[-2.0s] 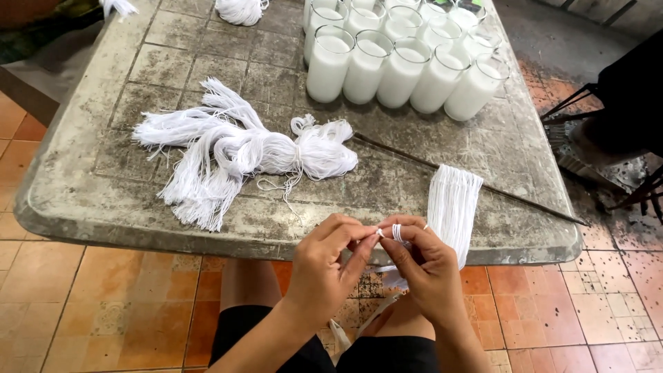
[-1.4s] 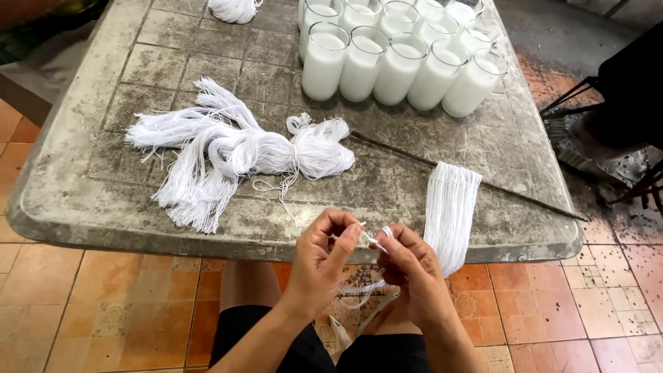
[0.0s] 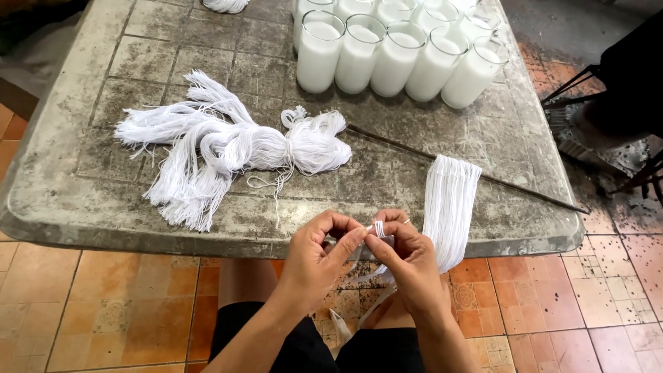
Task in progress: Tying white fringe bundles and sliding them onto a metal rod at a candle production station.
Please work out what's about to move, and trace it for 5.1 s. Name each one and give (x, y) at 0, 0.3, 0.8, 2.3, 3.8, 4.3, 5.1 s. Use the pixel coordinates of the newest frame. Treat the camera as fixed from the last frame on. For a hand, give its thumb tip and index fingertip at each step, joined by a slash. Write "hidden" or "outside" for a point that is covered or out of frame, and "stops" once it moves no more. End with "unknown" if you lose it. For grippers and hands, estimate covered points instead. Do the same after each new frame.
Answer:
bunch of knotted white strings: (379, 229) (394, 228) (390, 219) (380, 246) (378, 218) (475, 236) (488, 264)
single white string: hidden hidden hidden hidden hidden (409, 178) (423, 211)
left hand: (364, 232)/(361, 240) (363, 233)/(362, 239) (354, 228)/(356, 234) (355, 271)/(361, 291) (334, 169)/(337, 149) (338, 177)/(341, 154) (321, 202)/(322, 194)
right hand: (370, 239)/(369, 239) (377, 237)/(380, 235) (383, 227)/(382, 228) (421, 215)/(402, 218) (339, 168)/(344, 168) (497, 186)/(498, 190) (537, 218)/(543, 224)

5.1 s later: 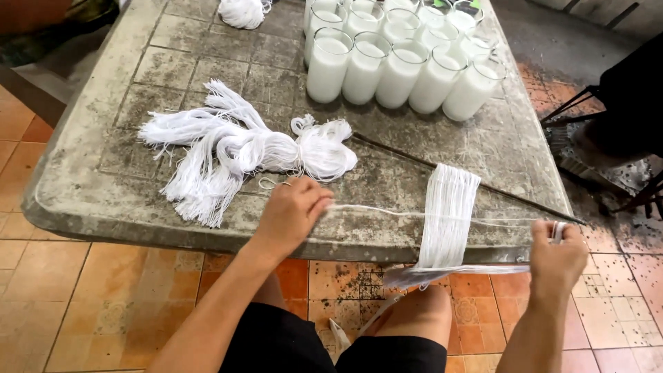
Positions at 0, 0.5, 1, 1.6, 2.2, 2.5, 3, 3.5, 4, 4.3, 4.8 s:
bunch of knotted white strings: (487, 269) (403, 243) (406, 253) (401, 254) (402, 256) (403, 257) (408, 258) (410, 256) (360, 228) stops
single white string: (425, 216) (399, 216) (401, 223) (394, 224) (394, 227) (396, 227) (399, 227) (401, 226) (342, 234) (336, 227) (322, 220)
left hand: (328, 203)/(329, 197) (293, 202)/(295, 198) (321, 226)/(317, 224) (313, 230)/(319, 209) (306, 227)/(322, 204) (309, 230)/(325, 196) (319, 223)/(318, 231) (323, 230)/(325, 224) (335, 236)/(334, 229) (310, 225)/(325, 211) (286, 202)/(289, 205)
right hand: (534, 225)/(540, 231) (326, 215)/(330, 205) (338, 214)/(339, 218) (318, 232)/(320, 230) (316, 238)/(324, 232) (317, 238)/(323, 230) (324, 240)/(335, 233) (326, 236)/(334, 231) (339, 242)/(337, 229) (336, 240)/(345, 245) (344, 244)/(346, 246)

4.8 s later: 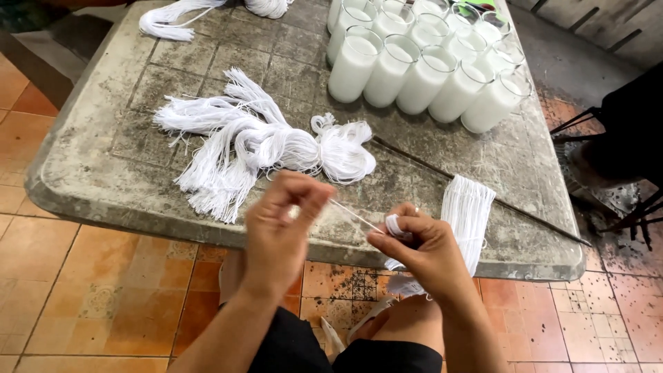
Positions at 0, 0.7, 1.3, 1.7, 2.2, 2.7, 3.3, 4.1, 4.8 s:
bunch of knotted white strings: (394, 225) (463, 279) (445, 281) (431, 277) (432, 226) (455, 280) (486, 266) (429, 241) (447, 264)
single white string: (355, 216) (359, 205) (355, 220) (310, 211) (316, 211) (433, 214) (411, 225) (408, 254) (418, 240)
left hand: (326, 195)/(326, 198) (225, 165)/(217, 172) (324, 206)/(326, 193) (399, 245)/(390, 237) (437, 217)/(425, 224) (370, 222)/(372, 233) (281, 203)/(282, 196) (433, 234)/(421, 231) (430, 219)/(420, 215)
right hand: (372, 242)/(374, 244) (503, 240)/(500, 240) (492, 244)/(485, 250) (462, 248)/(439, 241) (409, 233)/(412, 217) (533, 212)/(518, 211) (564, 225)/(556, 224) (409, 250)/(410, 242) (430, 231)/(424, 209)

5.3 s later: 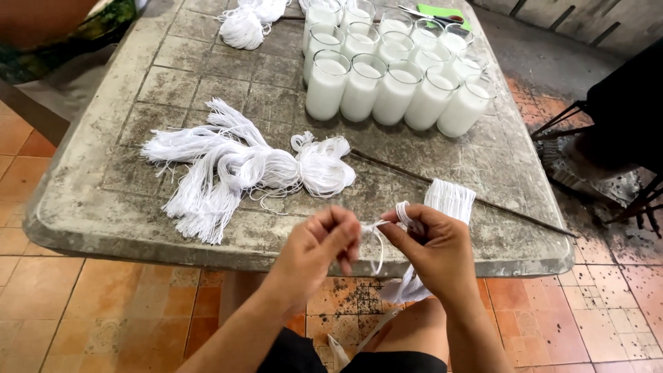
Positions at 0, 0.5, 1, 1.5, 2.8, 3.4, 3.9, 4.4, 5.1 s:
bunch of knotted white strings: (408, 274) (396, 244) (399, 266) (394, 235) (388, 249) (390, 229) (380, 234) (357, 250) (357, 247)
single white string: (376, 238) (342, 270) (361, 248) (378, 243) (357, 242) (361, 253) (359, 260) hidden hidden
left hand: (357, 232)/(360, 246) (367, 248)/(368, 248) (396, 291)/(389, 295) (374, 233)/(372, 238) (348, 226)/(343, 234) (360, 242)/(359, 244) (355, 257)/(351, 263) (349, 250)/(346, 246) (342, 254)/(340, 238)
right hand: (381, 229)/(384, 223) (380, 264)/(383, 263) (388, 227)/(389, 231) (381, 245)/(385, 248) (374, 249)/(368, 255) (374, 246)/(367, 230) (373, 242)/(363, 250) (353, 261)/(345, 260) (377, 218)/(377, 234)

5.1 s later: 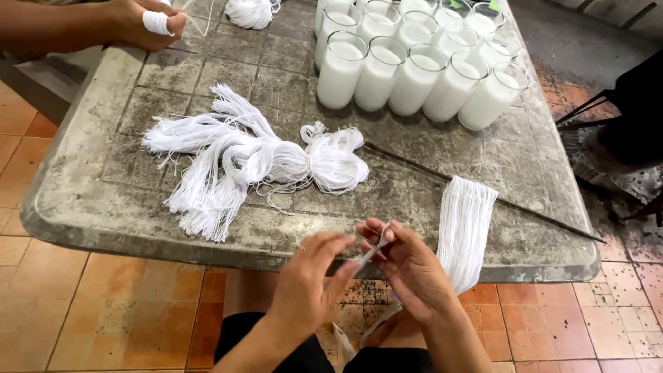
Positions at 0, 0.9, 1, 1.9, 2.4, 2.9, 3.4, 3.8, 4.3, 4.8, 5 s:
bunch of knotted white strings: (371, 254) (385, 225) (385, 224) (392, 246) (497, 309) (502, 286) (425, 276) (421, 273) (420, 273) (435, 285) (361, 256)
single white string: hidden hidden hidden (368, 196) (424, 260) (438, 240) (418, 243) (414, 241) (412, 240) (430, 246) (458, 260)
left hand: (354, 261)/(352, 243) (349, 196)/(341, 195) (346, 193)/(338, 194) (352, 194)/(352, 176) (402, 264)/(436, 209) (326, 235)/(330, 222) (327, 242)/(321, 237) (320, 237)/(312, 236) (312, 235)/(309, 235) (336, 249)/(326, 250) (339, 258)/(344, 245)
right hand: (394, 224)/(393, 240) (367, 192)/(368, 186) (365, 193)/(365, 186) (377, 204)/(382, 205) (535, 274)/(539, 273) (568, 241)/(584, 243) (343, 248)/(344, 234) (336, 242)/(340, 239) (334, 242)/(342, 241) (339, 257)/(344, 252) (342, 271)/(349, 268)

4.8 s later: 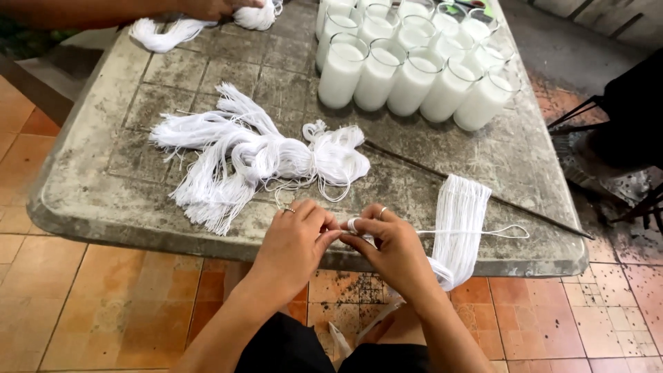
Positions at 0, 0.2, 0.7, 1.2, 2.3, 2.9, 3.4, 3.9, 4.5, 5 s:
bunch of knotted white strings: (435, 267) (367, 237) (485, 256) (485, 261) (426, 243) (410, 229) (403, 238) (392, 233) (387, 224) (386, 245)
single white string: (430, 231) (458, 239) (416, 218) (369, 228) (340, 271) (397, 242) (388, 241) (380, 246) (377, 236) (365, 234)
left hand: (342, 233)/(331, 235) (348, 236)/(351, 226) (309, 236)/(323, 246) (298, 221)/(307, 212) (388, 270)/(393, 247) (398, 247)/(387, 243) (387, 243)/(386, 239) (375, 240)/(373, 243) (371, 234)/(370, 233) (357, 225)/(356, 228)
right hand: (344, 241)/(349, 237) (349, 251)/(355, 248) (525, 201)/(529, 204) (503, 212)/(514, 201) (398, 262)/(402, 246) (395, 240)/(395, 237) (390, 247)/(390, 245) (390, 242)/(391, 245) (386, 248)/(372, 213) (377, 247)/(375, 252)

